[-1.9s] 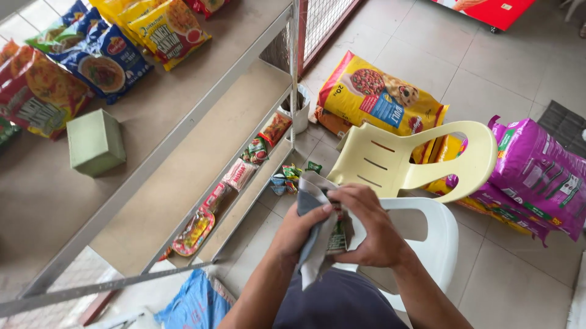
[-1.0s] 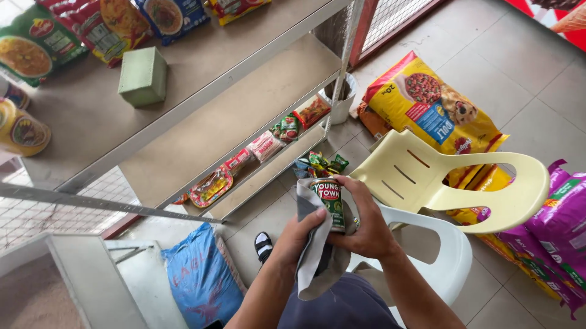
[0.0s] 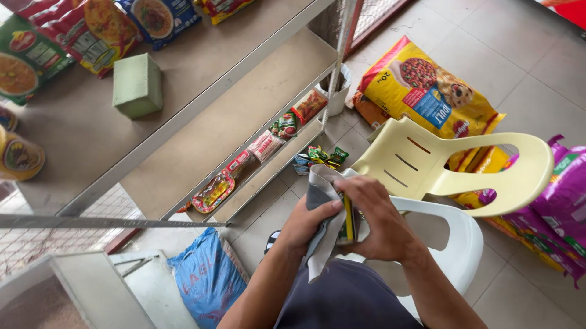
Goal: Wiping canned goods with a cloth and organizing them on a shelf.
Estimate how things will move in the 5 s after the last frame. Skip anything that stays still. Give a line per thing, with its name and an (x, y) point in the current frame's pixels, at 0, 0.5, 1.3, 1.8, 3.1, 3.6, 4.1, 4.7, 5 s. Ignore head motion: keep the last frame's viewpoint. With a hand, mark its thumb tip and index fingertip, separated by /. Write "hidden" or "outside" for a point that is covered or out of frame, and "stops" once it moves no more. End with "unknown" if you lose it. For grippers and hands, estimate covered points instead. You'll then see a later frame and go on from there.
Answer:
green Young's Town sardine can: (346, 218) (315, 210) (298, 226) (281, 219) (283, 218) (278, 218) (241, 228) (181, 245) (187, 229)
gray and white cloth: (323, 218) (297, 201) (282, 220) (266, 210) (284, 253) (278, 251) (231, 243) (172, 240) (178, 233)
left hand: (338, 204)/(342, 190) (307, 183)/(318, 179) (301, 217)/(307, 195) (274, 187)/(287, 185) (278, 228)/(282, 217) (271, 228)/(279, 216) (231, 226)/(242, 211) (173, 222)/(195, 207) (165, 206)/(197, 197)
right hand: (341, 239)/(343, 178) (300, 243)/(325, 179) (293, 244)/(315, 196) (270, 245)/(289, 188) (298, 244)/(275, 191) (288, 246)/(272, 190) (245, 257)/(231, 194) (189, 275)/(166, 209) (185, 270)/(185, 195)

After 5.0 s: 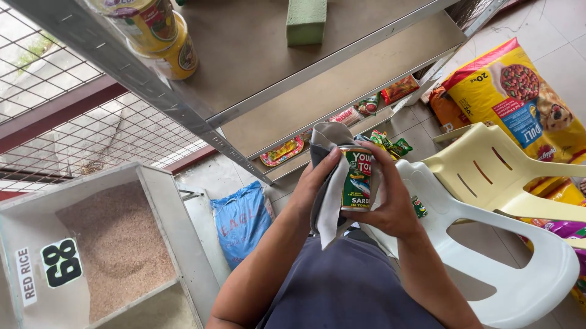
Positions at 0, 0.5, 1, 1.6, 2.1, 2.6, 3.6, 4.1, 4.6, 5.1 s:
green Young's Town sardine can: (356, 179) (381, 191) (445, 154) (438, 177) (430, 162) (435, 204) (445, 202) (434, 226) (436, 209) (432, 185)
gray and white cloth: (328, 181) (356, 181) (423, 183) (403, 179) (413, 204) (395, 196) (416, 203) (385, 185) (404, 205) (410, 211)
left hand: (333, 151)/(347, 152) (378, 163)/(375, 148) (444, 166)/(423, 142) (402, 153)/(408, 148) (407, 176)/(411, 165) (411, 184)/(397, 169) (442, 190)/(420, 169) (390, 169)/(388, 163) (428, 194)/(408, 172) (429, 195)/(409, 171)
right hand: (343, 218)/(364, 146) (375, 215)/(394, 147) (441, 187)/(456, 123) (440, 213)/(432, 142) (435, 202)/(426, 136) (433, 235)/(430, 173) (433, 225)/(432, 166) (430, 244)/(433, 188) (423, 228)/(430, 172) (432, 211)/(437, 151)

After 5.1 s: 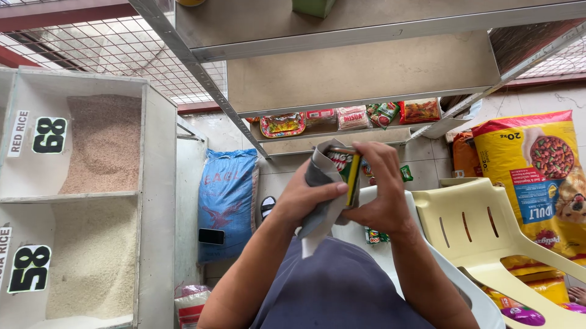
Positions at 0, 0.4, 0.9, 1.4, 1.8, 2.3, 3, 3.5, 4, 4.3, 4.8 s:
green Young's Town sardine can: (345, 176) (333, 191) (341, 184) (334, 178) (341, 160) (336, 164) (329, 180) (336, 173) (341, 184) (338, 188) (336, 184)
gray and white cloth: (321, 196) (309, 182) (319, 191) (308, 181) (319, 198) (314, 189) (309, 175) (310, 169) (317, 183) (311, 183) (308, 187)
left hand: (340, 185)/(341, 162) (316, 164)/(329, 160) (344, 182)/(338, 156) (310, 147)/(324, 152) (340, 179)/(339, 164) (333, 172)/(325, 151) (324, 160)/(318, 148) (298, 145)/(317, 146) (335, 177)/(330, 145) (326, 171)/(326, 154) (320, 172)/(323, 156)
right hand: (339, 202)/(359, 144) (325, 220)/(339, 154) (334, 210)/(346, 149) (329, 208)/(346, 145) (334, 191)/(359, 138) (327, 198)/(350, 143) (317, 211)/(334, 149) (328, 200)/(341, 150) (329, 203)/(340, 153) (329, 206)/(330, 160) (324, 208)/(328, 156)

